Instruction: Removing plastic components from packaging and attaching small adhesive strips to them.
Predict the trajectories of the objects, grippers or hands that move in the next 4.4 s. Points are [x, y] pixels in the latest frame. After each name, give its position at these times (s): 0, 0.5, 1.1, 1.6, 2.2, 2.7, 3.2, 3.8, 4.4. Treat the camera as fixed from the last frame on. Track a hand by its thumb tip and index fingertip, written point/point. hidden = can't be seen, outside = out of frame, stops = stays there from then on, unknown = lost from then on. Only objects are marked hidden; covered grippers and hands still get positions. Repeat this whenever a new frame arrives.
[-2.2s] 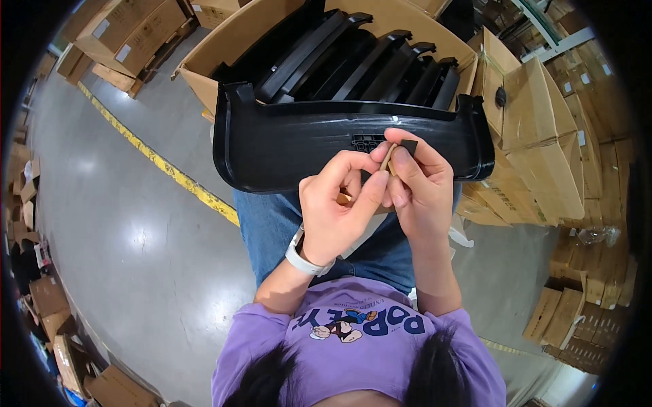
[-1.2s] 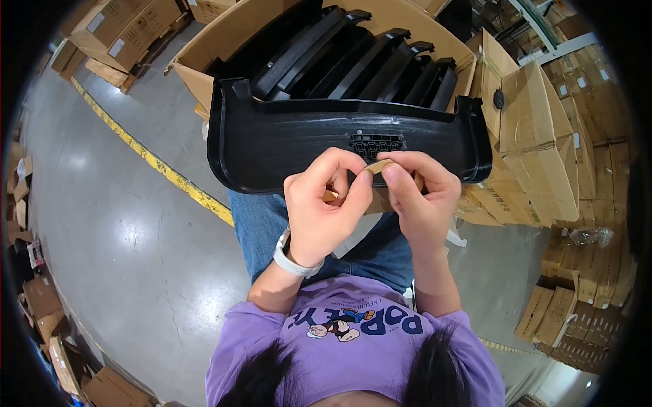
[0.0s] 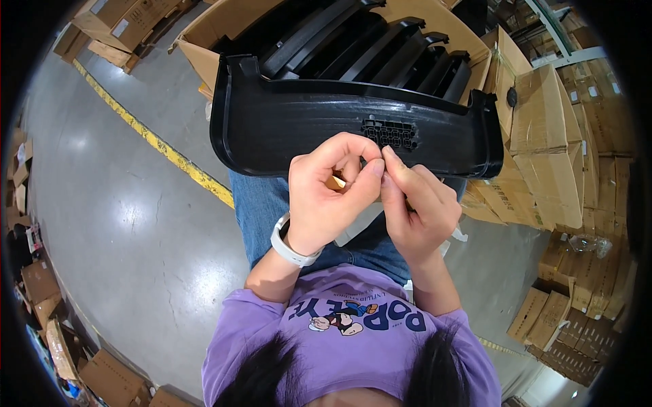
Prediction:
small black adhesive strip: [383, 163] [379, 174] [401, 153] [431, 144] [409, 167] [419, 177] [415, 141] [412, 141] [410, 141]
bunch of tan backing paper scraps: [336, 183] [338, 187] [353, 184] [362, 174] [364, 180] [366, 184] [350, 178] stops
left hand: [377, 165]/[377, 160] [369, 173]/[365, 172] [398, 180]/[387, 169] [360, 160]/[351, 179] [395, 165]/[407, 160] [401, 173]/[406, 153] [375, 155]/[385, 148] stops
right hand: [386, 171]/[390, 148] [380, 183]/[376, 167] [412, 164]/[411, 154] [443, 155]/[436, 149] [404, 181]/[411, 175] [431, 172]/[437, 166] [417, 134]/[418, 136] [413, 131]/[417, 136] [411, 132]/[424, 136]

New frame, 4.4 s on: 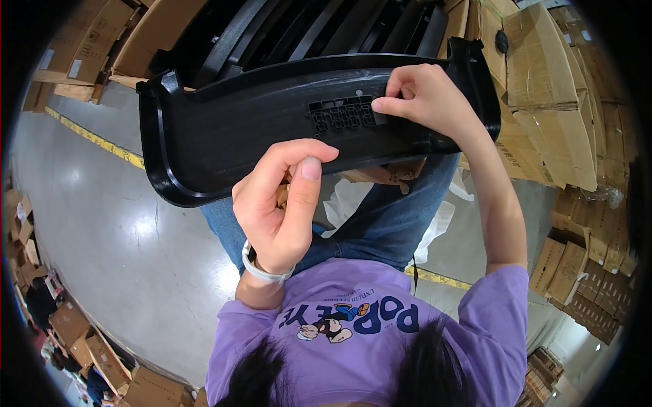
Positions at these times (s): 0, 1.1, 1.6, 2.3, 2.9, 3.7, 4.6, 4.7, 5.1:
black plastic panel: [247, 34] [247, 34] [247, 34] [247, 34] [247, 34] [242, 14] [319, 99] [320, 91] [320, 91]
left hand: [311, 160]/[323, 148] [408, 275]/[422, 280] [402, 193]/[413, 200] [403, 143]/[421, 148] [314, 121]/[332, 117] [217, 134]/[242, 140] [175, 150]/[180, 143] [162, 145]/[156, 141] [329, 169]/[316, 151]
right hand: [377, 103]/[396, 104] [509, 40]/[538, 41] unknown

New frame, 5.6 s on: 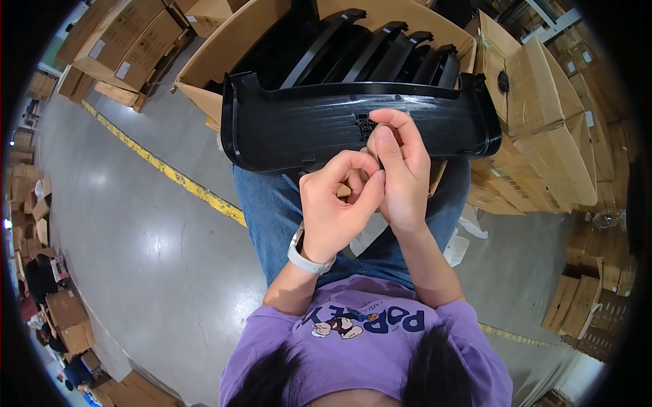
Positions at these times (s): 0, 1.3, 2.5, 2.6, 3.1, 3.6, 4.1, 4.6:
small black adhesive strip: [379, 163] [366, 181] hidden hidden [377, 175] [384, 184] [399, 185] [393, 184]
bunch of tan backing paper scraps: [343, 190] [327, 200] hidden hidden [345, 187] [354, 194] hidden hidden
left hand: [376, 176]/[373, 173] [359, 186]/[356, 188] [347, 167]/[346, 189] [354, 163]/[359, 190] [374, 178]/[367, 188] [382, 194]/[373, 198] [356, 159]/[376, 177] [353, 161]/[363, 152]
right hand: [381, 129]/[369, 120] [375, 144]/[358, 137] [390, 169]/[390, 167] [383, 177]/[383, 175] [389, 180]/[393, 174] [391, 190]/[391, 186] [407, 183]/[408, 187] [400, 184]/[402, 184]

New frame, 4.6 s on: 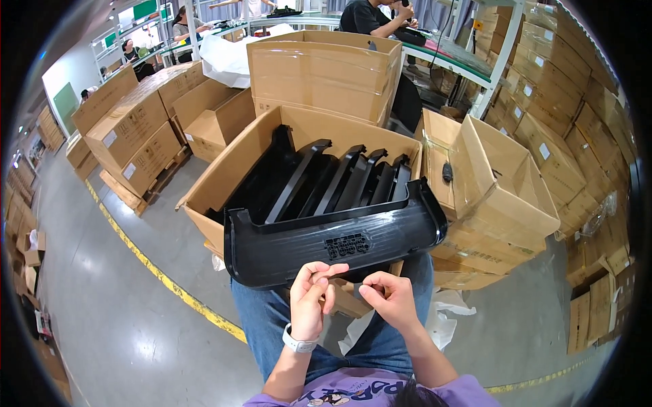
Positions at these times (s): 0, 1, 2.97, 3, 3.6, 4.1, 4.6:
black plastic panel: [336, 244] [336, 244] [320, 246] [321, 249] [322, 237] [342, 33] [356, 42]
small black adhesive strip: [359, 290] [370, 239] hidden hidden hidden hidden hidden
left hand: [324, 277]/[330, 269] [326, 280]/[338, 281] [334, 278]/[342, 283] [339, 281]/[346, 287] [375, 303]/[375, 311] [391, 333]/[388, 340] [386, 327]/[385, 330]
right hand: [364, 289]/[366, 288] [371, 232]/[376, 236] [387, 268]/[391, 257] [388, 270]/[394, 259] [387, 256]/[398, 247] [380, 55]/[393, 47] [376, 47]/[382, 40]

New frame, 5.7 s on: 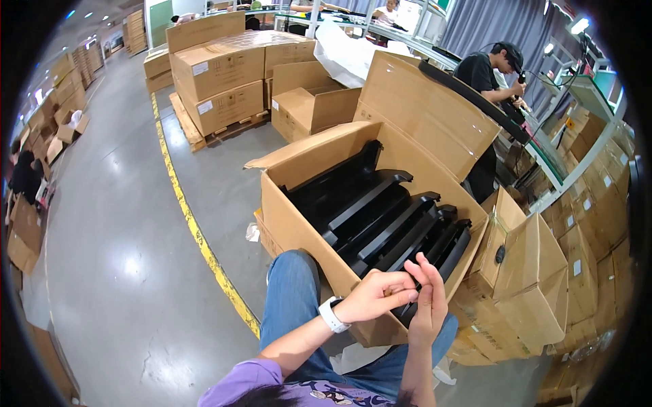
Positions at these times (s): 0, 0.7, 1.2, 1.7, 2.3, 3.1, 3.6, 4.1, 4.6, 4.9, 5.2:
small black adhesive strip: hidden [427, 287] [414, 286] [415, 288] [407, 290] [411, 291] [433, 286] [405, 285] [420, 290] [440, 285] [447, 303]
left hand: [414, 294]/[414, 290] [420, 285]/[411, 287] [415, 295]/[409, 293] [410, 293]/[409, 288] [403, 293]/[403, 290] [404, 295]/[403, 293] [389, 305]/[381, 304] [405, 284]/[402, 291] [404, 286]/[402, 292] [377, 234]/[377, 249] [364, 203]/[350, 199]
right hand: [430, 286]/[424, 262] [428, 294]/[427, 287] [415, 299]/[417, 289] [413, 297]/[416, 285] [407, 300]/[410, 289] [412, 296]/[411, 288] [439, 289]/[434, 287] [407, 298]/[412, 293] [423, 293]/[422, 297] [440, 291]/[441, 288] [441, 311]/[450, 303]

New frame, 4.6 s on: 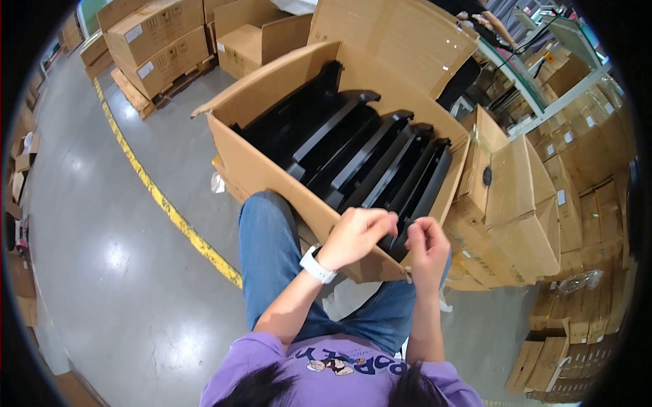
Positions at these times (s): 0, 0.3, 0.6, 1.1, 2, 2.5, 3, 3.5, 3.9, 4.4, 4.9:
black plastic panel: [287, 112] [287, 112] [298, 106] [296, 107] [379, 193] [370, 235] [368, 237] [367, 238] [368, 237] [368, 238] [371, 231]
small black adhesive strip: [409, 222] [430, 215] [438, 233] [428, 240] [484, 303] [434, 237] [412, 233] [409, 234] [408, 234] [408, 235] [411, 231]
left hand: [391, 220]/[389, 227] [350, 161]/[352, 178] [331, 129]/[313, 126] [289, 109]/[284, 112] [335, 153]/[326, 147] [348, 194]/[338, 192] stops
right hand: [413, 226]/[413, 230] [432, 221]/[432, 217] [434, 243]/[442, 233] [429, 246]/[430, 245] [479, 301]/[482, 296] [440, 235]/[435, 235] [418, 231]/[417, 217] [415, 231]/[415, 223] [413, 230]/[415, 225] [410, 227]/[421, 229] [417, 244]/[426, 233]

